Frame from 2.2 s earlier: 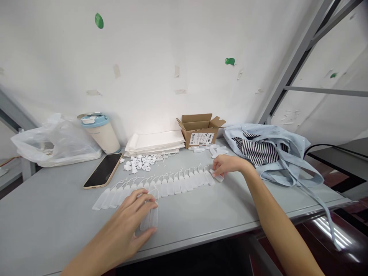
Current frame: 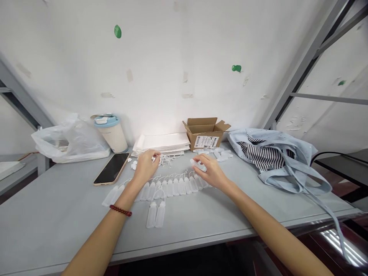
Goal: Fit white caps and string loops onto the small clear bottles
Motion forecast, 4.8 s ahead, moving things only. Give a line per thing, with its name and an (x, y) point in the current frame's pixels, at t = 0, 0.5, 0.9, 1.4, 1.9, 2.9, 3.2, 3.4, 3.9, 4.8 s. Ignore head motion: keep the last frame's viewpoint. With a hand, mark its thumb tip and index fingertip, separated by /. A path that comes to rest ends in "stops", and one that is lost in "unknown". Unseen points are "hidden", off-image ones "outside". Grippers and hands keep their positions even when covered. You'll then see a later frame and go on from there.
small clear bottle: (198, 166) (197, 168) (195, 170) (194, 171) (194, 171) (190, 170) (191, 174) (189, 177) (172, 212) (166, 216)
white cap with string loop: (156, 158) (174, 161) (179, 164) (185, 166) (186, 167) (190, 160) (191, 165) (190, 168) (174, 199) hidden
left hand: (159, 156)/(161, 156) (172, 161)/(173, 162) (176, 164)/(179, 166) (185, 165)/(184, 165) (186, 169)/(187, 169) (191, 178)/(192, 162) (194, 183)/(196, 166) (192, 185)/(195, 169) (172, 222)/(177, 202) (164, 224)/(172, 209)
right hand: (194, 166)/(192, 163) (191, 168)/(188, 164) (188, 172)/(184, 162) (187, 174)/(184, 167) (188, 173)/(185, 167) (193, 166)/(185, 164) (191, 169)/(184, 171) (190, 172)/(181, 173) (194, 167)/(188, 163) (193, 166)/(189, 164)

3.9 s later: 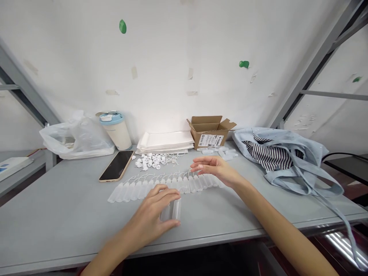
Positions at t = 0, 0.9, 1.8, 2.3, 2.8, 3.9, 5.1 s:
small clear bottle: hidden hidden hidden hidden hidden (222, 155) (193, 165)
white cap with string loop: (178, 197) hidden (172, 200) stops
white cap with string loop: hidden hidden hidden hidden (169, 161) (163, 155) (184, 161)
left hand: (177, 220)/(182, 200) (169, 222)/(176, 207) (169, 158)/(171, 157) (158, 164)/(158, 166) (167, 165)/(172, 164) (166, 154)/(169, 153) (180, 163)/(187, 163)
right hand: (199, 166)/(193, 162) (199, 165)/(194, 163) (201, 160)/(199, 159) (204, 163)/(201, 164) (214, 156)/(209, 154) (231, 161)/(224, 156) (195, 169)/(193, 160)

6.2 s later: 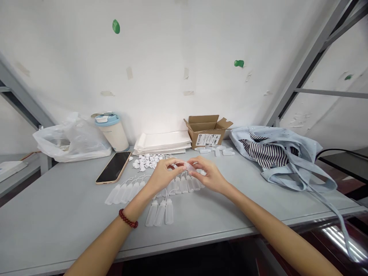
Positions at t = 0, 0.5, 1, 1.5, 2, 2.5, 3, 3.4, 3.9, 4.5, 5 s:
small clear bottle: (191, 167) (189, 168) (190, 170) (187, 178) (178, 213) (176, 215) (176, 216) (176, 213) stops
white cap with string loop: (185, 164) (186, 164) (188, 161) (185, 167) (178, 201) (177, 201) stops
left hand: (186, 166)/(188, 167) (185, 167)/(187, 166) (192, 175)/(192, 162) (190, 185)/(192, 169) (177, 219)/(183, 208) (175, 220)/(176, 213) (175, 221)/(178, 213) (177, 210)/(179, 202) (169, 164)/(172, 165) (165, 165)/(168, 168) (168, 159)/(170, 160)
right hand: (191, 172)/(187, 164) (188, 172)/(188, 166) (192, 169)/(186, 164) (192, 172)/(184, 167) (197, 161)/(193, 156) (198, 160)/(194, 156) (198, 160)/(195, 156) (201, 155)/(199, 152) (215, 152)/(211, 149) (210, 156)/(204, 155) (208, 158)/(204, 157)

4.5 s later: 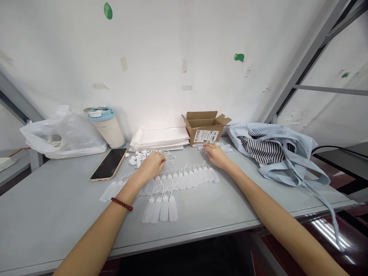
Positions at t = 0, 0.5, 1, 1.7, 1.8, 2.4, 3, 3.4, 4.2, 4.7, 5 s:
small clear bottle: hidden (204, 149) (204, 152) (191, 160) (190, 160) (189, 161) (189, 159) (190, 157) (189, 163) (189, 165) (191, 170)
white cap with string loop: (164, 159) (164, 155) (165, 153) (181, 156) (182, 156) (186, 157) (187, 155) (189, 152) (189, 153) (191, 155) (190, 159)
left hand: (162, 161)/(165, 164) (165, 155)/(167, 156) (168, 151)/(166, 152) (182, 154)/(178, 156) (183, 155)/(179, 156) (185, 160)/(190, 158) (183, 160)/(190, 158) (184, 167)/(194, 164) (191, 170)/(193, 154) (191, 171)/(195, 158) (193, 176)/(196, 162)
right hand: (208, 152)/(202, 151) (206, 154)/(202, 153) (206, 154)/(201, 151) (188, 163)/(183, 156) (188, 163)/(182, 157) (188, 164)/(183, 157) (188, 163)/(183, 151) (190, 160)/(188, 152) (191, 161)/(183, 157) (193, 156)/(184, 155) (194, 160)/(185, 165)

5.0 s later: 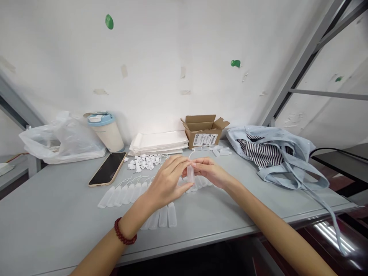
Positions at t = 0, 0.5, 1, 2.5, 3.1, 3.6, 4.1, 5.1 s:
small clear bottle: (190, 174) (185, 195) (180, 211) stops
white cap with string loop: (190, 163) (186, 182) (180, 198) (176, 202) stops
left hand: (193, 181)/(195, 166) (188, 203)/(190, 184) (182, 218)/(185, 202) (179, 222)/(183, 216) (180, 213)/(185, 203) (162, 160)/(170, 161) (165, 170)/(174, 170) (163, 166)/(174, 164)
right hand: (193, 164)/(184, 169) (189, 177)/(182, 180) (193, 164)/(189, 166) (194, 161)/(192, 165) (195, 158)/(194, 162) (210, 152)/(205, 150) (218, 151)/(212, 148) (216, 154)/(213, 153)

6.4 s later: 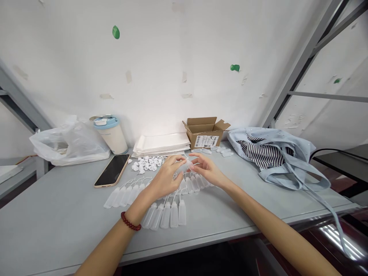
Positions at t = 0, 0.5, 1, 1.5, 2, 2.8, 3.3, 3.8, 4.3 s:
small clear bottle: (189, 163) (190, 163) (190, 162) (189, 167) (189, 171) (190, 168) (190, 168) (191, 200) (188, 213)
left hand: (181, 171)/(190, 162) (182, 170)/(190, 164) (182, 169)/(190, 167) (184, 166)/(189, 162) (187, 165)/(190, 164) (185, 165)/(189, 161) (190, 175)/(194, 161) (189, 206)/(198, 194) (189, 218)/(192, 209)
right hand: (191, 167)/(188, 156) (191, 166)/(188, 159) (191, 164)/(190, 160) (191, 167)/(189, 160) (191, 169)/(187, 162) (192, 165)/(187, 164) (194, 164)/(187, 163) (202, 155)/(201, 156) (202, 155)/(201, 156)

